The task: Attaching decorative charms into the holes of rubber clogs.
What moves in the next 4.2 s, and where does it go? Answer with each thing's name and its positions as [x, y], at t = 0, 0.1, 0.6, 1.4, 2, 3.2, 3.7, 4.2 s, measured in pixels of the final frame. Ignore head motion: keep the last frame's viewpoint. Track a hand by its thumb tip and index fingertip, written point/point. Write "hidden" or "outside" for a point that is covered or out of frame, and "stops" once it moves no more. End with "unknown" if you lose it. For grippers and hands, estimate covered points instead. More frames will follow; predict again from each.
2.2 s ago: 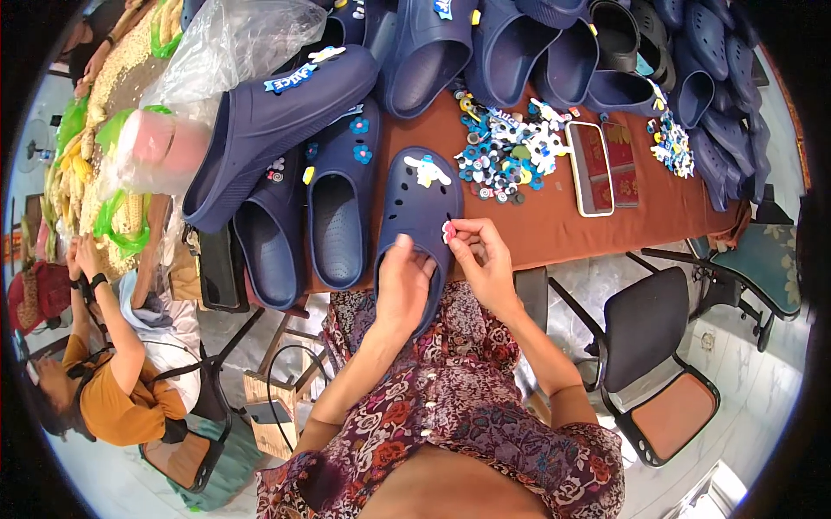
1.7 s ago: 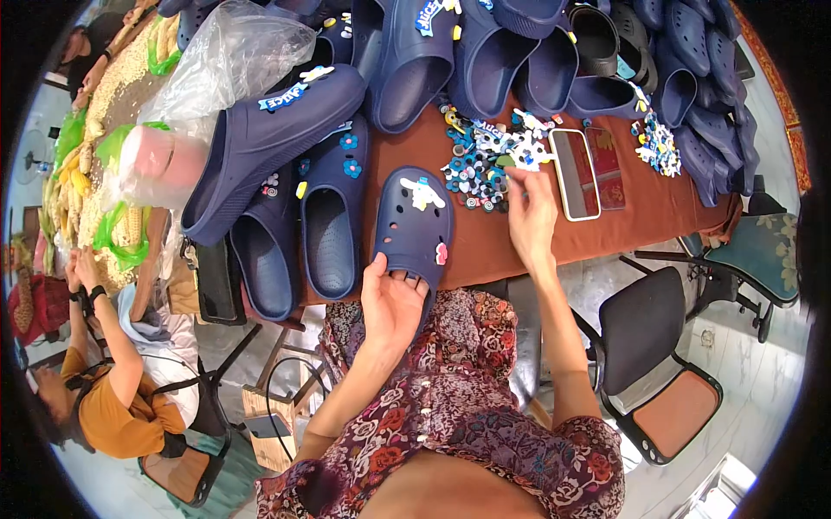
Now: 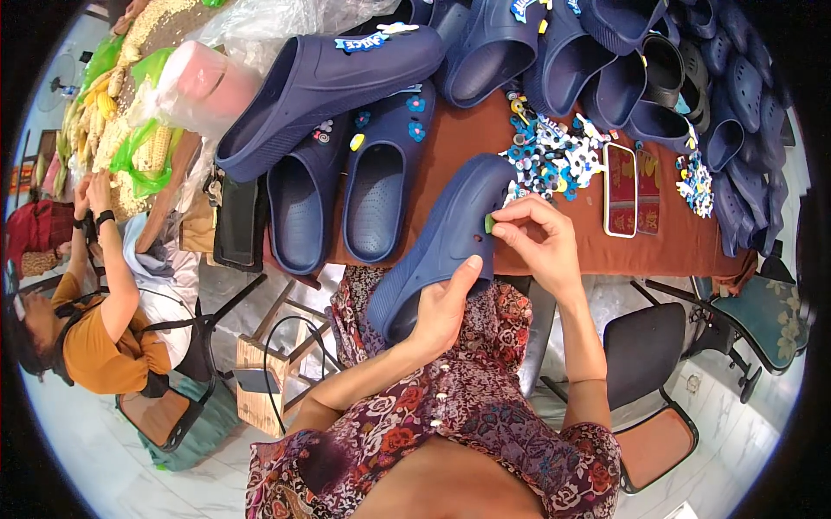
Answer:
navy rubber clog: [441, 243] [441, 243] [440, 245] [443, 236] [442, 232] [554, 40] outside outside
pink and white charm: hidden hidden hidden [484, 259] [481, 258] [608, 28] hidden hidden
green charm: [490, 224] [492, 227] [491, 234] [467, 218] [457, 211] outside hidden hidden
left hand: [470, 257]/[476, 240] [475, 264]/[474, 243] [480, 273]/[474, 249] [438, 242]/[461, 230] [430, 238]/[450, 222] [443, 170]/[467, 136] [424, 192]/[437, 168] [462, 236]/[473, 217]
right hand: [497, 232]/[496, 214] [497, 231]/[496, 217] [494, 235]/[497, 226] [509, 220]/[507, 205] [470, 218]/[470, 199] [556, 148]/[556, 127] outside outside

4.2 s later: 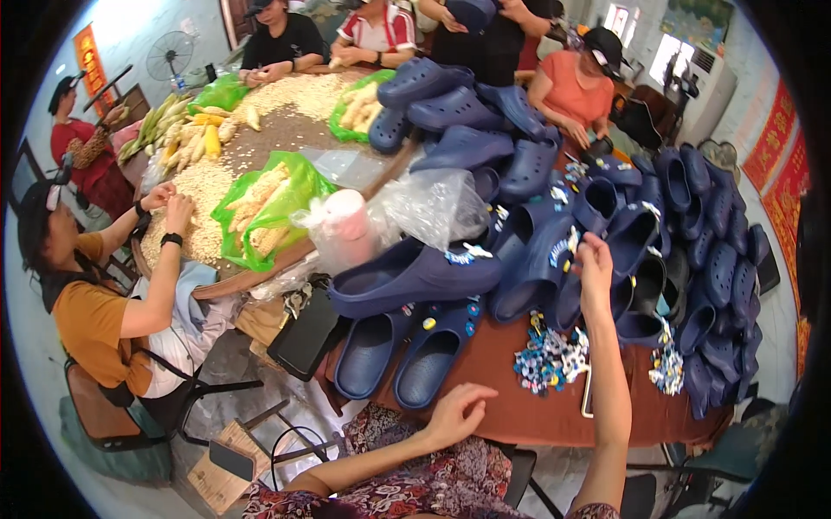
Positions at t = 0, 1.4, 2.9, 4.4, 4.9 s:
navy rubber clog: [462, 149] [466, 147] [488, 385] [475, 388] [474, 385]
left hand: [482, 404]/[493, 392] [485, 416]/[493, 406] [445, 448]/[436, 440] [471, 420]/[472, 402] [469, 422]/[471, 406]
right hand: [584, 244]/[583, 236] [464, 172]/[455, 150] [542, 363]/[533, 351] [561, 349]/[573, 334] [556, 329]/[571, 312]

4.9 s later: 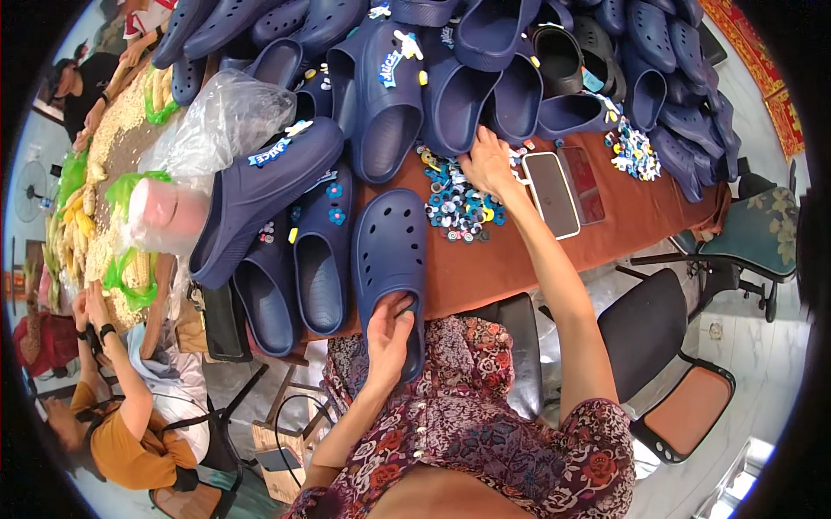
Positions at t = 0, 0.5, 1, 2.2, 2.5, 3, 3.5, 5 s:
navy rubber clog: [390, 270] [389, 269] [390, 269] [398, 273] [398, 273] [404, 286] [400, 293] [396, 288]
white long-eared character charm: hidden hidden hidden hidden [500, 154] [414, 223] [413, 233] [405, 229]
left hand: [408, 314]/[404, 292] [409, 314]/[404, 292] [410, 313]/[406, 292] [394, 263]/[395, 250] [407, 225]/[406, 213] [416, 246]/[414, 232] [420, 260]/[417, 242] [422, 254]/[418, 232]
right hand: [462, 153]/[471, 126] [524, 150]/[528, 141] [497, 163]/[507, 155] [495, 165]/[489, 147] [509, 159]/[505, 151] [430, 217]/[421, 209] [428, 231]/[426, 225] [403, 231]/[403, 211]

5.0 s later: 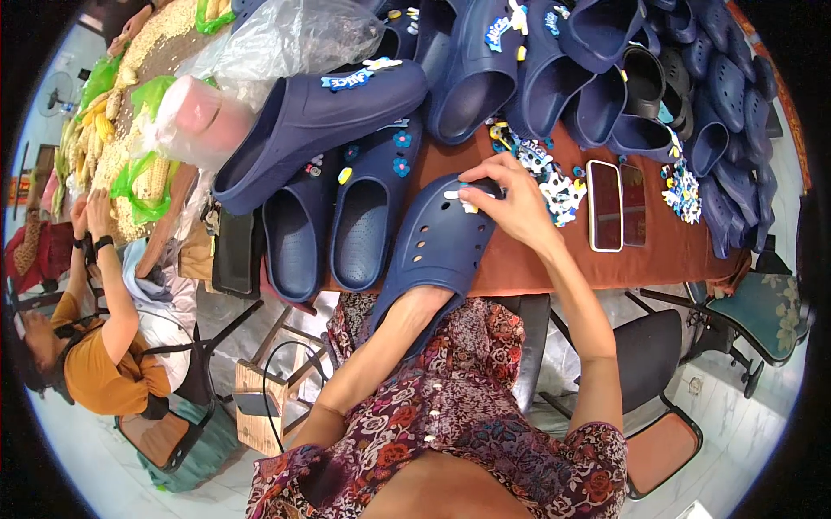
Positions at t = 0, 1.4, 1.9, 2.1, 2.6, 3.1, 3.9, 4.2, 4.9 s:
small round charm: hidden hidden hidden [602, 156] [501, 253] [503, 244] [473, 261] [472, 256] [469, 250]
right hand: [462, 200]/[465, 180] [612, 157]/[632, 158] [621, 158]/[630, 162] [608, 162]/[606, 164] [512, 255]/[510, 249] [519, 246]/[517, 236] [481, 260]/[477, 252] [477, 255]/[476, 248] [493, 233]/[497, 220]

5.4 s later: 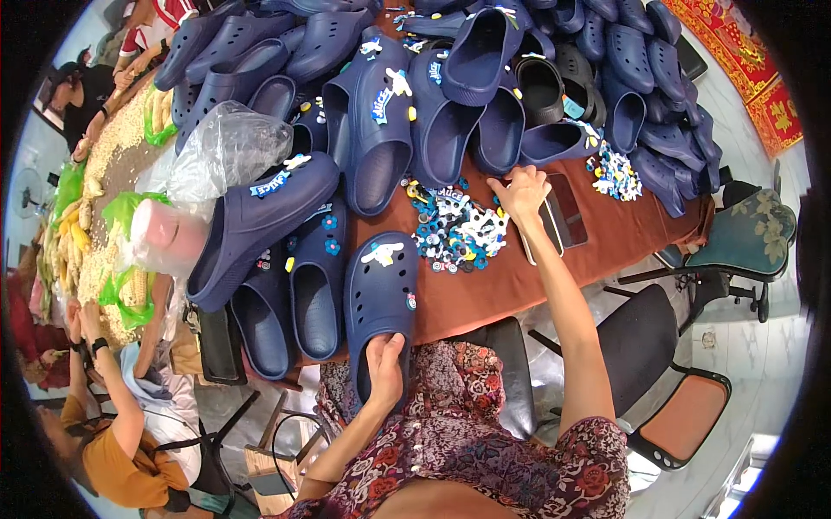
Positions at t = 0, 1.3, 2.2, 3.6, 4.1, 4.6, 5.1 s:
navy rubber clog: [380, 309] [380, 309] [376, 318] [367, 341] [371, 345] [365, 337] [370, 334]
white long-eared character charm: [382, 253] [381, 252] [407, 258] hidden hidden hidden hidden
small round charm: [412, 301] [412, 300] [424, 314] hidden hidden hidden hidden
blue and white lettered charm: hidden hidden [472, 204] [420, 318] [414, 321] [399, 313] [394, 307]
left hand: [395, 335]/[403, 323] [369, 321]/[384, 301] [374, 321]/[389, 299] [415, 344]/[411, 332] [417, 347]/[416, 336] [404, 340]/[400, 326] [391, 333]/[394, 310]
right hand: [492, 183]/[512, 178] [460, 217]/[461, 206] [475, 205]/[476, 199] [428, 306]/[429, 299] [424, 310]/[432, 304] [407, 307]/[414, 296] [416, 302]/[409, 287]

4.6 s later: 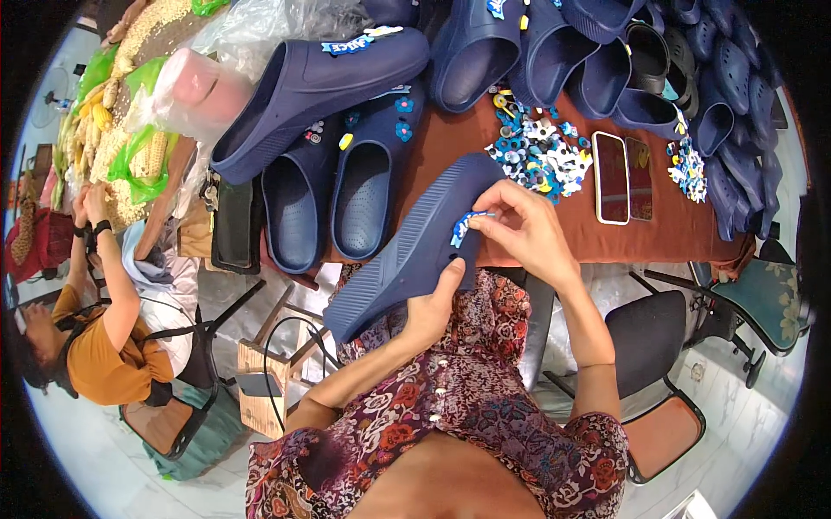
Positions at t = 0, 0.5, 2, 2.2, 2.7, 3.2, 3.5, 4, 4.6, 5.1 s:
navy rubber clog: [418, 247] [427, 244] [516, 60] [554, 13] outside stops
blue and white lettered charm: [464, 228] [460, 220] [475, 19] outside outside hidden hidden hidden hidden hidden
left hand: [458, 260]/[455, 243] [448, 248]/[454, 223] [462, 245]/[476, 220] [449, 248]/[457, 228] [452, 250]/[465, 234] [449, 249]/[462, 233] [456, 254]/[468, 240] stops
right hand: [475, 224]/[484, 213] [486, 221]/[485, 202] [552, 175]/[550, 151] [596, 77]/[583, 75] [591, 3]/[564, 11] [452, 32]/[445, 25] outside/[403, 7] outside/[391, 3] outside outside/[438, 5]

